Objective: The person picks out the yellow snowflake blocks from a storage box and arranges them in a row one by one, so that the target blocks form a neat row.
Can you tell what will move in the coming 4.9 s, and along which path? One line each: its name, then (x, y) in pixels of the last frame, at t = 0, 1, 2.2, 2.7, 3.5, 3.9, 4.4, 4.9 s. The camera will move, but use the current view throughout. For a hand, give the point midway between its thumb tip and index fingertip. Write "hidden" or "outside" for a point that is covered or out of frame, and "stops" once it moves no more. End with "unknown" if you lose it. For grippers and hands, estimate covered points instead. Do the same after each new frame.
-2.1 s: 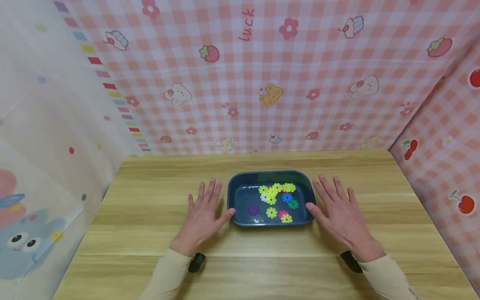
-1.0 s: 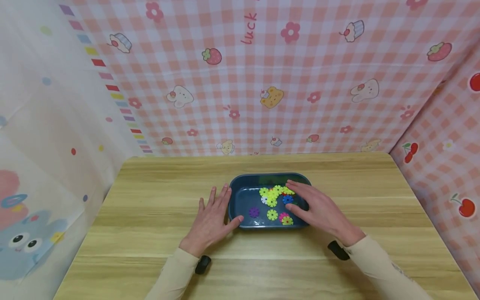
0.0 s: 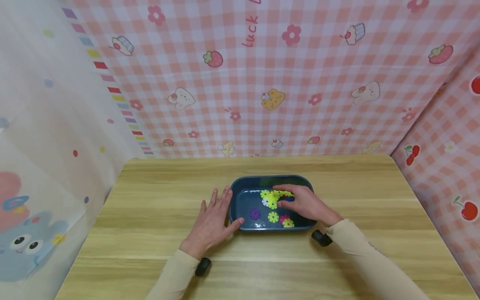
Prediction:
yellow snowflake block: (275, 196) (274, 198) (274, 201) (271, 216) (256, 242) (249, 252) (246, 258) (245, 258)
right hand: (273, 194) (269, 197) (271, 200) (265, 216) (252, 239) (246, 250) (242, 255) (240, 255)

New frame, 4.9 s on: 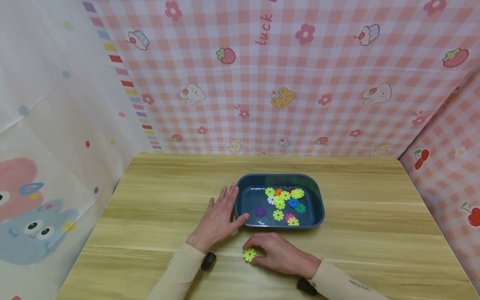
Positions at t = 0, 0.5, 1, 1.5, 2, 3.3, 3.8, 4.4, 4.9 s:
yellow snowflake block: (270, 192) (270, 192) (270, 192) (270, 192) (270, 192) (269, 194) (263, 199) stops
right hand: (245, 251) (245, 252) (249, 250) (267, 211) (271, 191) (265, 194) (259, 197) stops

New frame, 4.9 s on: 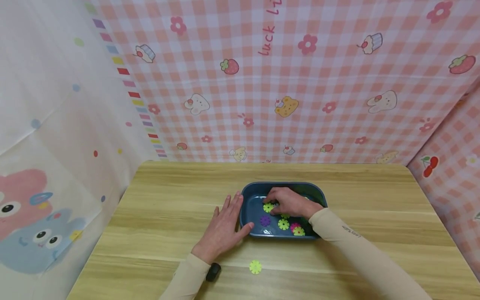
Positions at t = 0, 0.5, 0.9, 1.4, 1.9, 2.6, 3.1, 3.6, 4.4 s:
yellow snowflake block: (269, 207) (268, 208) (270, 202) (277, 202) (280, 221) (280, 241) (280, 252) (275, 260) (271, 269)
right hand: (264, 206) (264, 207) (266, 201) (273, 201) (275, 220) (276, 239) (276, 249) (272, 256) (267, 264)

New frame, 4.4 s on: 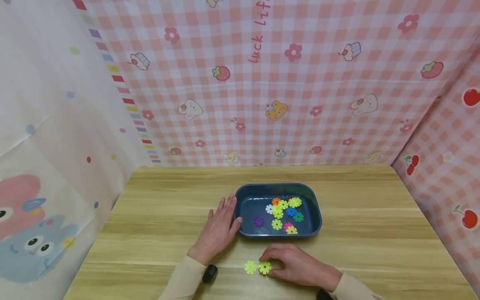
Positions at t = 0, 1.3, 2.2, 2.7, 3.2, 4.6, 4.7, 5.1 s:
right hand: (261, 263) (267, 250) (276, 207) (275, 204) (271, 209) (273, 209) (273, 208) (275, 205)

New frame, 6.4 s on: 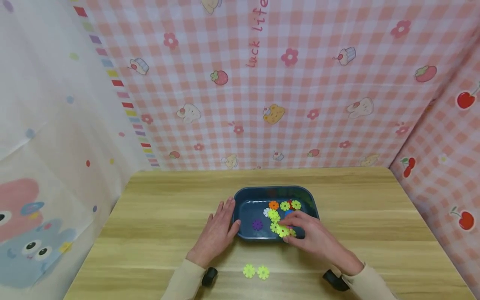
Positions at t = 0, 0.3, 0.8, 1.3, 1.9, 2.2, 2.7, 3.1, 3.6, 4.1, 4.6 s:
yellow snowflake block: (283, 231) (282, 242) (279, 262) (276, 268) (277, 271) stops
right hand: (278, 228) (278, 240) (274, 258) (271, 264) (272, 266) (272, 268) (272, 255) (276, 233) (275, 219) (270, 211) (269, 209)

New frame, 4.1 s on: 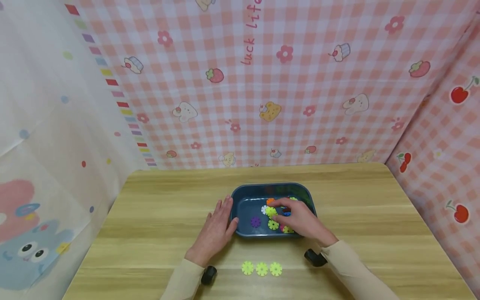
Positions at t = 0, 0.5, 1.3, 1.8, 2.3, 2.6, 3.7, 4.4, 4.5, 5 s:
yellow snowflake block: (271, 212) (270, 211) (271, 211) (271, 212) (270, 212) (269, 209) (278, 213) (286, 226) (287, 226) (293, 235)
right hand: (268, 209) (266, 207) (267, 208) (267, 209) (267, 209) (266, 206) (275, 211) (283, 223) (284, 224) (288, 231)

